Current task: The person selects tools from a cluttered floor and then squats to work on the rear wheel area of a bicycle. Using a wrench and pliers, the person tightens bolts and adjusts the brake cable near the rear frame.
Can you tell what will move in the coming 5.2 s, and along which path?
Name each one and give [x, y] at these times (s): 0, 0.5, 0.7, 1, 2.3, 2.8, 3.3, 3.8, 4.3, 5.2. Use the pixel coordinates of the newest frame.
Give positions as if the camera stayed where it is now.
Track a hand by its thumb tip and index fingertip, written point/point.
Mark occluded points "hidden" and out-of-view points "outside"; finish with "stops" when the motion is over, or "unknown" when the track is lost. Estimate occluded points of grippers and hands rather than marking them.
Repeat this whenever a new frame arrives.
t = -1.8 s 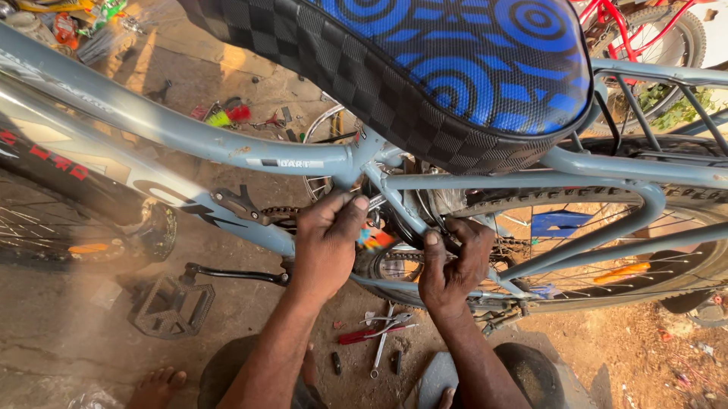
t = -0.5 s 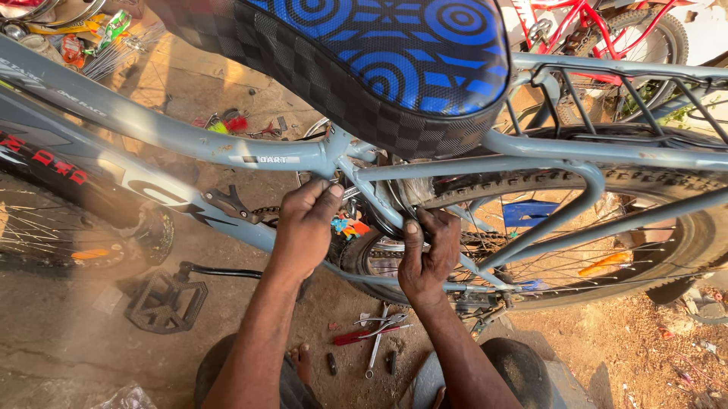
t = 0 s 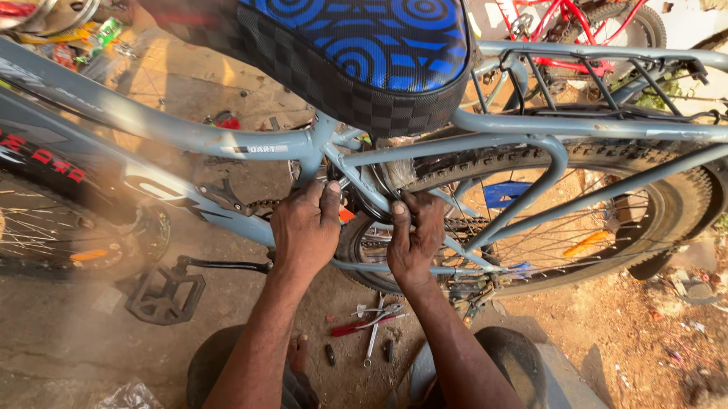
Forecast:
small silver open-end wrench: [340, 185] [348, 199] [349, 198] [348, 206] [326, 180] [349, 205] [347, 201] [349, 201] [349, 196] [340, 201]
left hand: [336, 185]/[332, 197] [349, 210]/[339, 220] [351, 213]/[342, 224] [345, 216]/[348, 228] [318, 178]/[322, 197] [344, 208]/[350, 229] [344, 208]/[345, 227] [346, 208]/[345, 227] [348, 204]/[344, 219] [330, 209]/[333, 232]
right hand: [400, 204]/[404, 196] [400, 204]/[404, 196] [400, 205]/[404, 198] [399, 211]/[403, 202] [400, 214]/[405, 205] [399, 214]/[403, 205] [399, 212]/[403, 204] [398, 210]/[402, 202] [409, 212]/[410, 202] [423, 216]/[420, 209]

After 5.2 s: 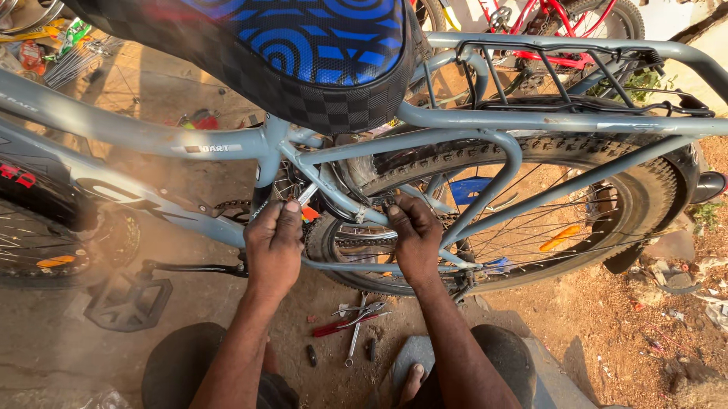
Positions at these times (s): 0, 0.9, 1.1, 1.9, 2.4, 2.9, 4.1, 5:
small silver open-end wrench: [305, 197] [349, 264] [344, 262] [393, 252] hidden hidden hidden hidden
steel pliers: [369, 310] [369, 310] [369, 310] [369, 310] [369, 310] hidden [366, 298] [386, 252]
left hand: [294, 205]/[299, 227] [334, 276]/[333, 294] [327, 275]/[330, 290] [387, 291]/[379, 291] [355, 292]/[358, 286] [343, 293]/[345, 286] [365, 254]/[368, 261] [387, 260]/[391, 264]
right hand: [394, 210]/[392, 203] [395, 208]/[391, 214] [393, 206]/[389, 213] [383, 257]/[381, 263] [372, 331]/[366, 328] [369, 324]/[366, 302] [366, 287]/[362, 273] [400, 331]/[374, 278]

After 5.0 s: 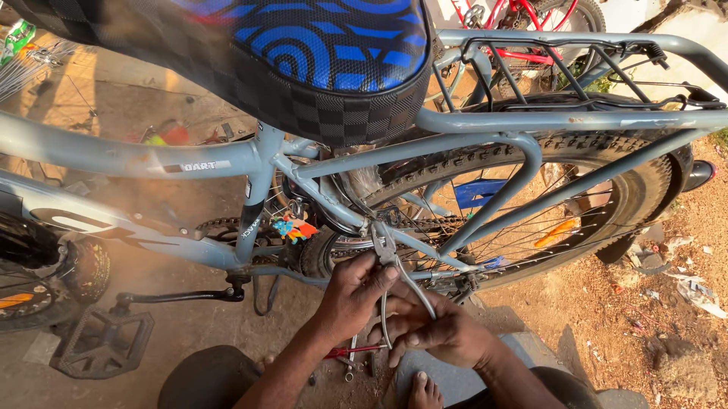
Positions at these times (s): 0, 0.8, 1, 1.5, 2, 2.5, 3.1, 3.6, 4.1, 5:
steel pliers: [389, 261] [388, 242] [390, 240] [390, 239] [382, 239] [382, 240] [386, 240] [386, 248] [377, 244] [385, 257]
left hand: [393, 271]/[396, 274] [397, 249]/[399, 260] [402, 249]/[399, 249] [401, 255]/[398, 259] [395, 254]/[394, 256] [397, 257]/[394, 262] [398, 258]/[395, 263] [389, 265]/[383, 245] [385, 259]/[383, 264] [384, 271]/[384, 262]
right hand: [414, 344]/[379, 289] [437, 280]/[384, 279] [432, 276]/[390, 278] [402, 294]/[401, 291] [421, 286]/[389, 286] [398, 283]/[386, 282] [406, 281]/[385, 281] [404, 305]/[364, 278] [386, 294]/[373, 286] [406, 306]/[372, 290]

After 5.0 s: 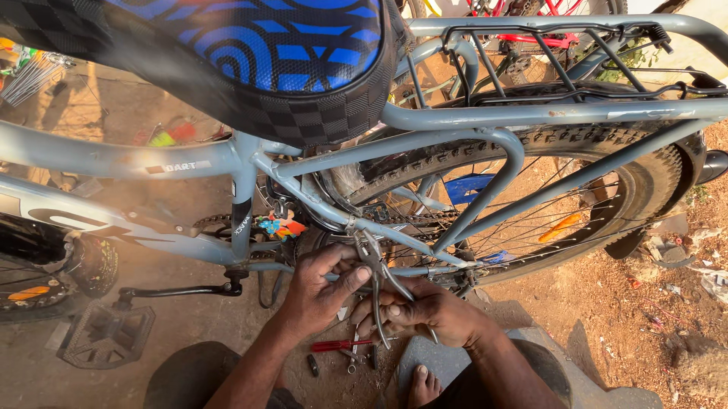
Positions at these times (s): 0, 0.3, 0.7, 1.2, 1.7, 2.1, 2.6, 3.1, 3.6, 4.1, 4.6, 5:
steel pliers: [372, 259] [376, 256] [375, 251] [376, 245] [373, 235] [374, 230] [374, 219] [401, 252] [409, 248] [392, 247] [389, 248] [383, 242]
left hand: [368, 273]/[370, 264] [375, 275]/[376, 263] [377, 269]/[375, 261] [397, 277]/[379, 254] [450, 318]/[415, 274] [442, 288]/[432, 251] [440, 290]/[427, 261] [382, 264]/[382, 252] [382, 244]/[388, 230] [372, 247]/[397, 234] [382, 238]/[399, 233] [383, 244]/[403, 245]
right hand: [388, 310]/[357, 292] [393, 302]/[360, 287] [395, 277]/[360, 283] [399, 286]/[378, 289] [412, 319]/[397, 305] [434, 320]/[404, 306] [420, 296]/[409, 280] [414, 302]/[391, 275] [425, 290]/[396, 264] [410, 293]/[379, 265] [412, 287]/[376, 266] [407, 277]/[389, 280]

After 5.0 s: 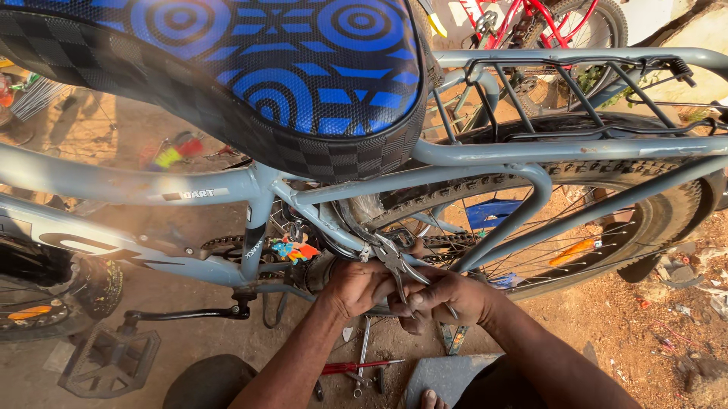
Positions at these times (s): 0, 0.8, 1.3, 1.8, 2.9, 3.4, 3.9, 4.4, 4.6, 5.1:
steel pliers: [391, 259] [362, 196] [324, 182] [280, 185] outside [258, 386] [335, 330] [332, 339] [307, 346] [301, 281]
left hand: [390, 259]/[410, 261] [453, 317]/[431, 287] [463, 312]/[423, 286] [450, 332]/[433, 280] [361, 279]/[360, 273] [348, 254]/[358, 232] [343, 249]/[357, 224] [333, 245]/[346, 224] [354, 260]/[358, 253] [429, 293]/[430, 275]
right hand: [416, 297]/[397, 298] [425, 344]/[399, 321] [427, 341]/[401, 323] [440, 347]/[416, 331] [393, 330]/[376, 304] [387, 318]/[370, 292] [384, 304]/[366, 265] [387, 305]/[366, 278] [393, 306]/[375, 291] [411, 292]/[399, 289]

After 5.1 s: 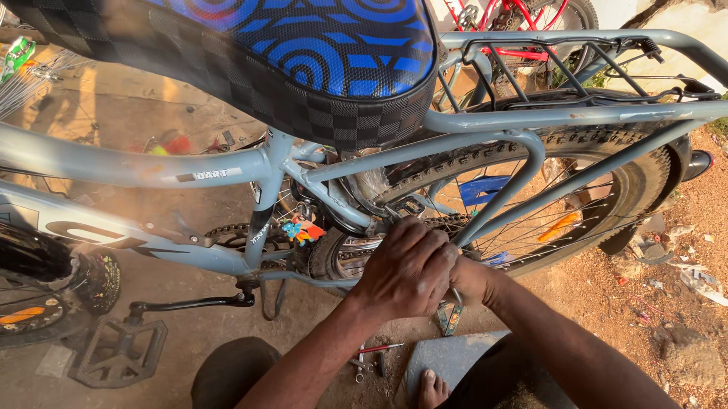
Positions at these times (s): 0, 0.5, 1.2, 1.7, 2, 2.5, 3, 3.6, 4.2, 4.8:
small silver open-end wrench: hidden hidden hidden hidden hidden hidden hidden [337, 340] [372, 281] [365, 248]
steel pliers: [390, 217] [458, 294] [562, 309] [461, 356] [402, 353] [343, 377] [343, 404] [343, 404] [343, 404] hidden
left hand: [448, 268]/[449, 251] [428, 264]/[427, 259] [423, 259]/[413, 224] [417, 252]/[421, 241] [403, 257]/[405, 259] [439, 281]/[434, 272] [390, 267]/[387, 267] [354, 253]/[353, 257] [357, 259]/[360, 264] [373, 264]/[386, 269]
right hand: [423, 276]/[411, 274] [417, 302]/[407, 297] [417, 305]/[405, 297] [414, 325]/[407, 314] [406, 331]/[398, 327] [369, 378]/[364, 380] [361, 339]/[360, 321] [353, 338]/[353, 340] [394, 297]/[383, 291] [379, 287]/[382, 269]

